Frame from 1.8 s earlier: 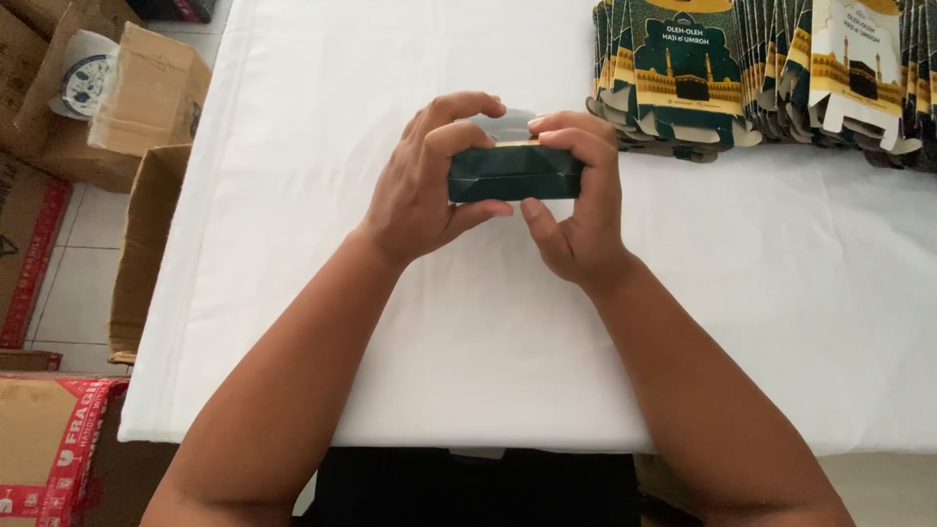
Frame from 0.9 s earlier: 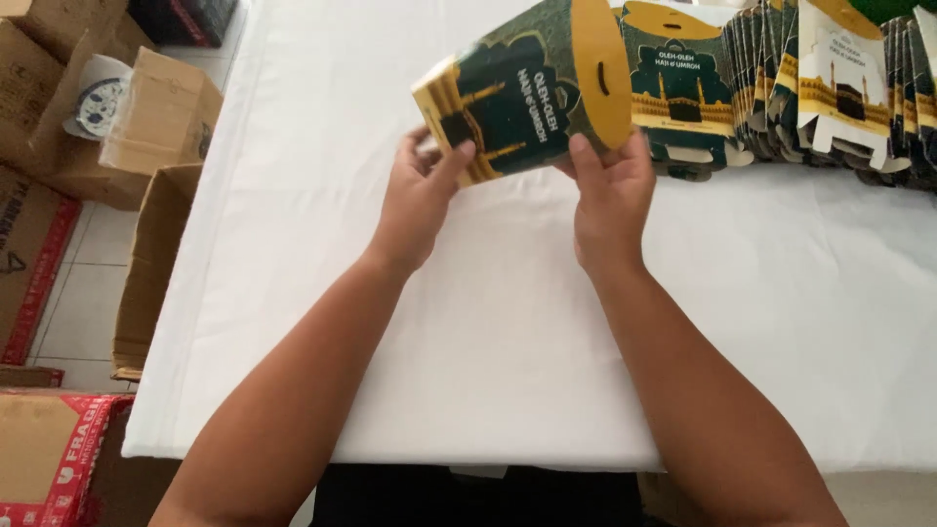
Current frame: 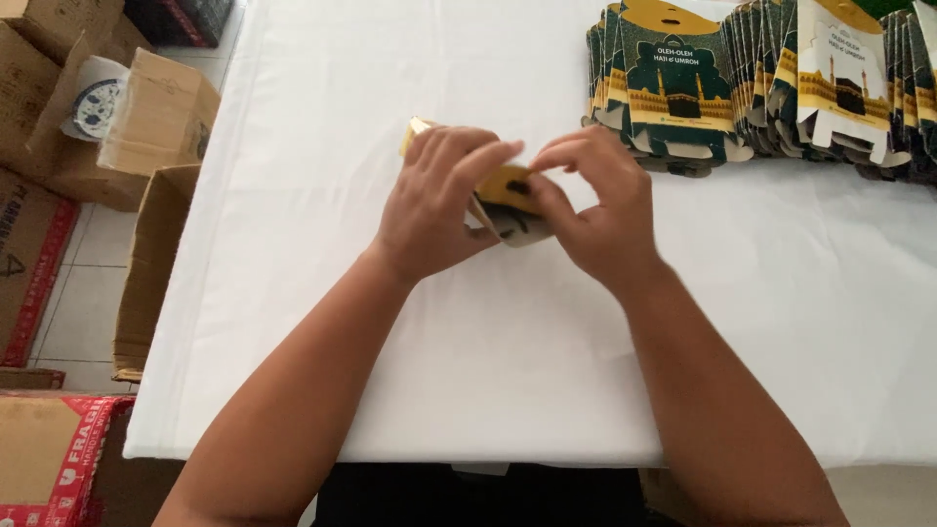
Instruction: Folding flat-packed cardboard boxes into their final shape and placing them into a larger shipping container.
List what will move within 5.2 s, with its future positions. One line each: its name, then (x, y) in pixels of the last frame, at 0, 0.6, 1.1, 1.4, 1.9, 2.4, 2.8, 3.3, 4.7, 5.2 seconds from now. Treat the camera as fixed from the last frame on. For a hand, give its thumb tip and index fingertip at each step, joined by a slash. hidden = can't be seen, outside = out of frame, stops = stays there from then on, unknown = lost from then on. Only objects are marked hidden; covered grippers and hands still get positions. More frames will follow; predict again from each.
green and gold cardboard gift box: (490, 190) (516, 191) (498, 157) (508, 169) (504, 168) (503, 170) (499, 169) (506, 171) (498, 153) (485, 100)
left hand: (519, 213)/(513, 140) (528, 205)/(498, 134) (525, 194)/(429, 85) (489, 177)/(481, 141) (471, 165)/(481, 145) (470, 165)/(465, 148) (470, 165)/(445, 105) (478, 168)/(461, 172) (501, 181)/(434, 81) (452, 167)/(428, 116)
right hand: (535, 178)/(536, 170) (566, 152)/(559, 148) (540, 161)/(544, 131) (555, 158)/(558, 126) (539, 171)/(532, 131) (533, 173)/(555, 132) (529, 180)/(566, 118) (524, 179)/(559, 164) (533, 167)/(616, 89) (517, 179)/(540, 124)

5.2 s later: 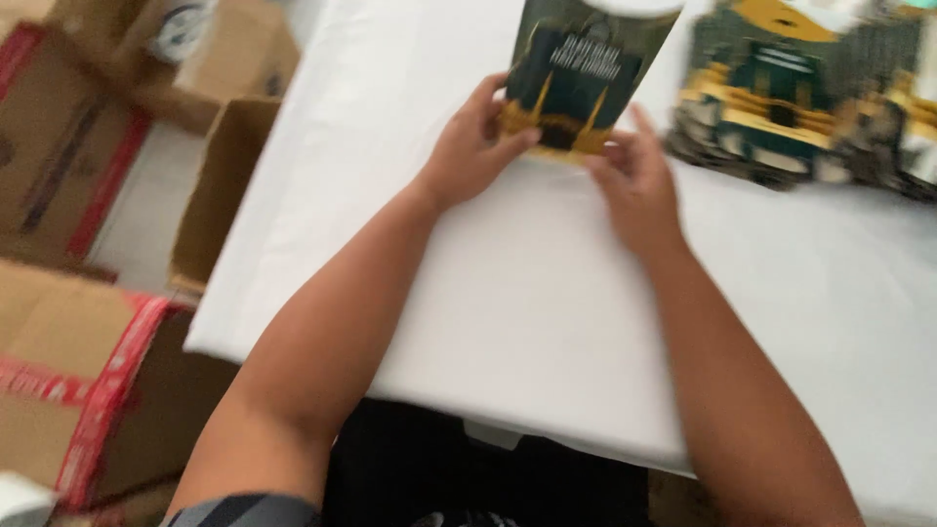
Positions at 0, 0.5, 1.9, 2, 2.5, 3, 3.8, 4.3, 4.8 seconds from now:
green and gold cardboard gift box: (580, 73) (222, 91) hidden hidden hidden hidden hidden hidden hidden
green and gold cardboard gift box: (770, 88) (770, 88) (770, 88) (770, 88) (774, 90) (716, 95) (597, 106) (607, 119) (615, 115)
left hand: (532, 137)/(518, 81) (183, 91)/(167, 78) (555, 142)/(544, 124) (555, 142)/(543, 125) (557, 139)/(543, 123) (524, 90)/(537, 99) (552, 117)/(552, 76) (601, 221)/(575, 69) (607, 202)/(574, 71)
right hand: (591, 161)/(626, 109) (600, 174)/(612, 129) (667, 120)/(659, 135) (717, 95)/(717, 99) (761, 75)/(814, 45) unknown

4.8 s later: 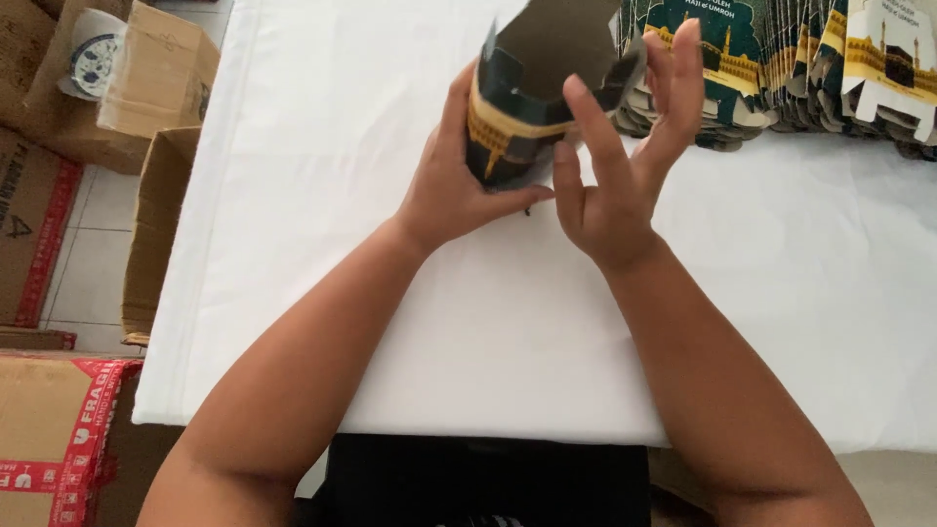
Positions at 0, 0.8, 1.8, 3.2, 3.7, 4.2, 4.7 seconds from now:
green and gold cardboard gift box: (539, 100) (520, 128) (530, 116) (510, 122) (551, 103) (513, 117) (513, 104)
left hand: (549, 190)/(489, 58) (459, 105)/(478, 90) (510, 146)/(516, 99) (470, 138)/(430, 34) (528, 165)/(513, 128) (516, 174)/(482, 154) (520, 176)/(499, 159)
right hand: (574, 136)/(564, 87) (595, 124)/(575, 98) (554, 162)/(588, 115) (528, 185)/(588, 153) (548, 146)/(551, 116) (546, 185)/(545, 163) (531, 181)/(527, 161)

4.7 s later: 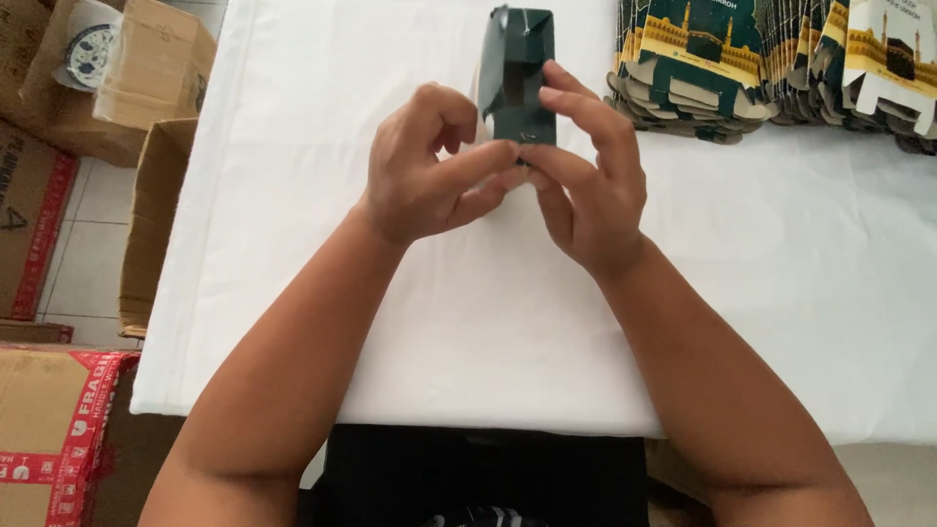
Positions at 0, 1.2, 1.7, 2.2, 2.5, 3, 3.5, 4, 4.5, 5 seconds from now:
green and gold cardboard gift box: (517, 91) (554, 129) (549, 124) (552, 124) (551, 112) (532, 112) (521, 113) (506, 93) (531, 78) (530, 79)
left hand: (522, 165)/(501, 148) (513, 127)/(522, 117) (529, 151)/(473, 149) (527, 151)/(476, 151) (519, 141)/(480, 125) (535, 139)/(543, 101) (527, 135)/(527, 125) (518, 116)/(511, 100) (496, 102)/(478, 64) (490, 108)/(456, 102)
right hand: (533, 169)/(529, 150) (522, 137)/(537, 127) (548, 122)/(554, 125) (548, 136)/(559, 148) (603, 120)/(563, 77) (568, 126)/(568, 104) (544, 125)/(549, 93) (541, 123)/(553, 92) (576, 101)/(593, 70) (573, 104)/(590, 73)

